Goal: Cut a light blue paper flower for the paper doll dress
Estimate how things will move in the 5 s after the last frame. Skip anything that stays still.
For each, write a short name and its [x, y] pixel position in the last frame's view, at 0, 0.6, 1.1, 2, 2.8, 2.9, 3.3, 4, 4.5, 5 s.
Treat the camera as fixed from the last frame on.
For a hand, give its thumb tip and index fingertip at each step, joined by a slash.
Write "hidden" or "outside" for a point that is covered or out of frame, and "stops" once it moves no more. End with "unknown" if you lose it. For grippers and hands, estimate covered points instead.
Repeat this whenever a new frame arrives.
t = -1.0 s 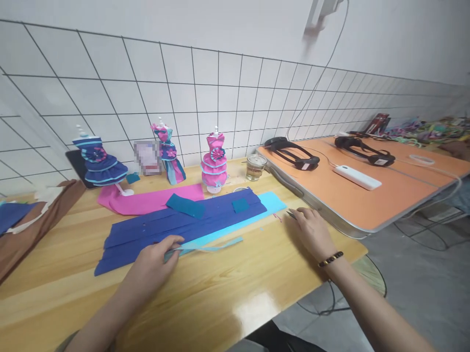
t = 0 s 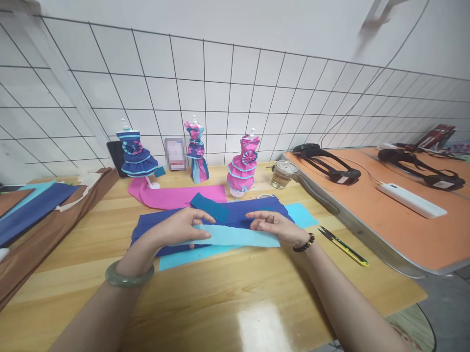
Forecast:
short light blue paper strip: [229, 236] [232, 225] [240, 251] [235, 242] [225, 234] [226, 234] [229, 231] [229, 221] [232, 223] [233, 224]
left hand: [212, 235]/[216, 224] [213, 233]/[215, 225] [233, 256]/[236, 239] [244, 238]/[247, 238] [223, 208]/[230, 208] [223, 208]/[230, 209] [227, 213]/[233, 213] [237, 241]/[237, 233] [245, 248]/[247, 238] [247, 250]/[248, 240]
right hand: [259, 228]/[247, 218] [272, 214]/[267, 204] [264, 223]/[257, 214] [273, 206]/[269, 198] [242, 252]/[231, 247] [242, 252]/[230, 246] [244, 250]/[234, 246] [245, 246]/[241, 250] [244, 241]/[246, 240] [245, 238]/[246, 238]

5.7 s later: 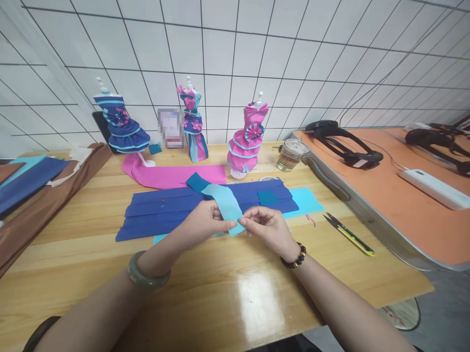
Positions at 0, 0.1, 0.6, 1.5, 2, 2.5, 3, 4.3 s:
left hand: [239, 226]/[240, 220] [238, 226]/[240, 219] [240, 227]/[243, 213] [238, 229]/[242, 215] [236, 220]/[239, 218] [240, 230]/[246, 212] [237, 230]/[244, 209] [239, 219]/[237, 217]
right hand: [241, 222]/[244, 222] [241, 222]/[244, 221] [244, 220]/[250, 221] [246, 225]/[238, 225] [247, 226]/[239, 226] [242, 227]/[240, 232] [241, 222]/[242, 228] [240, 222]/[241, 222]

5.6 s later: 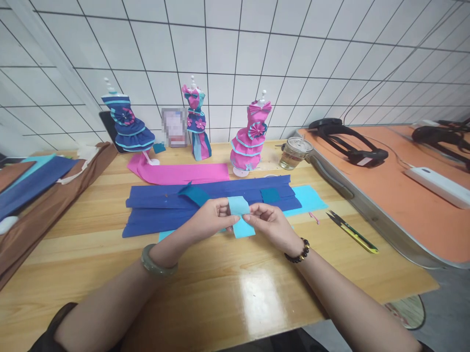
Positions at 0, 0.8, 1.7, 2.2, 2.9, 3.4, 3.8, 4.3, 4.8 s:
short light blue paper strip: [241, 215] [239, 214] [238, 212] [237, 212] [235, 203] [232, 195] [231, 198] [236, 203] [240, 204]
left hand: [242, 220]/[246, 208] [241, 220]/[245, 214] [237, 213]/[243, 212] [242, 227]/[247, 217] [241, 220]/[243, 208] [240, 216]/[242, 207] [240, 216]/[242, 206] [243, 221]/[245, 211] [240, 218]/[239, 216]
right hand: [246, 217]/[245, 215] [246, 216]/[246, 207] [248, 222]/[242, 222] [246, 223]/[246, 227] [246, 221]/[247, 223] [245, 218]/[246, 219] [245, 217]/[246, 207] [244, 216]/[247, 216] [245, 216]/[247, 215]

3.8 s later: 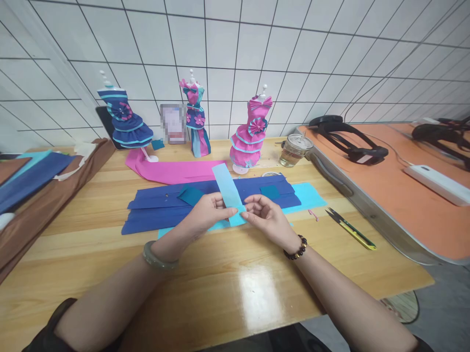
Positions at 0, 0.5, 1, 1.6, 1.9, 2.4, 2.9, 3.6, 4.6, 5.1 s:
short light blue paper strip: [230, 195] [235, 200] [239, 201] [241, 209] [244, 224] [240, 232] [240, 232] [239, 222] [238, 214] [237, 213]
left hand: [239, 213]/[241, 203] [242, 218]/[245, 208] [239, 215]/[238, 213] [238, 215]/[235, 213] [236, 215]/[238, 211] [236, 214]/[239, 213] [238, 208]/[241, 206] [239, 213]/[236, 195] [239, 214]/[235, 211] [236, 211]/[230, 188]
right hand: [245, 214]/[245, 204] [244, 213]/[246, 212] [244, 212]/[246, 212] [245, 212]/[247, 212] [246, 212]/[245, 212] [249, 212]/[245, 213] [247, 211]/[247, 206] [245, 214]/[244, 195] [244, 216]/[240, 205] [244, 218]/[242, 204]

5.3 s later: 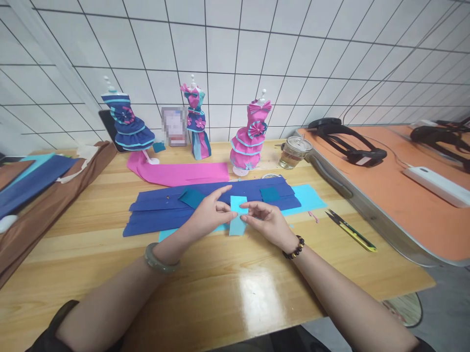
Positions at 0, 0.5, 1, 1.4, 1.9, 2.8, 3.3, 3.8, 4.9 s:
left hand: [238, 214]/[232, 187] [236, 213]/[242, 210] [236, 211]/[239, 212] [241, 215]/[240, 214] [242, 218]/[240, 219] [241, 219]/[239, 214] [237, 208]/[235, 211] [238, 208]/[237, 212] [237, 211]/[235, 203]

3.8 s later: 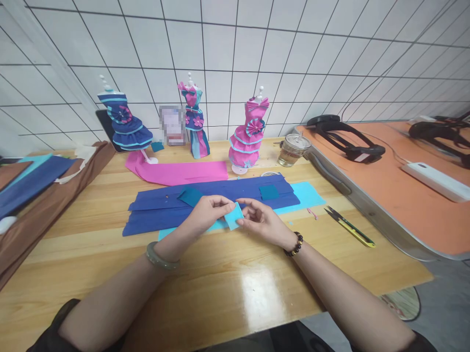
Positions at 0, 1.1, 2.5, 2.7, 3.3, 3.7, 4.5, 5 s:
short light blue paper strip: [234, 216] [238, 210] [237, 217] [236, 220] [240, 227] [238, 222] [231, 204] [225, 196]
left hand: [237, 206]/[236, 210] [236, 209]/[234, 201] [243, 219]/[238, 221] [244, 223]/[241, 227] [247, 233]/[243, 236] [246, 226]/[243, 228] [237, 211]/[235, 214] [231, 201]/[231, 202]
right hand: [240, 222]/[237, 204] [245, 210]/[245, 206] [243, 214]/[242, 214] [243, 216]/[242, 216] [242, 216]/[241, 221] [243, 215]/[241, 216] [253, 205]/[253, 208] [348, 230]/[344, 234]

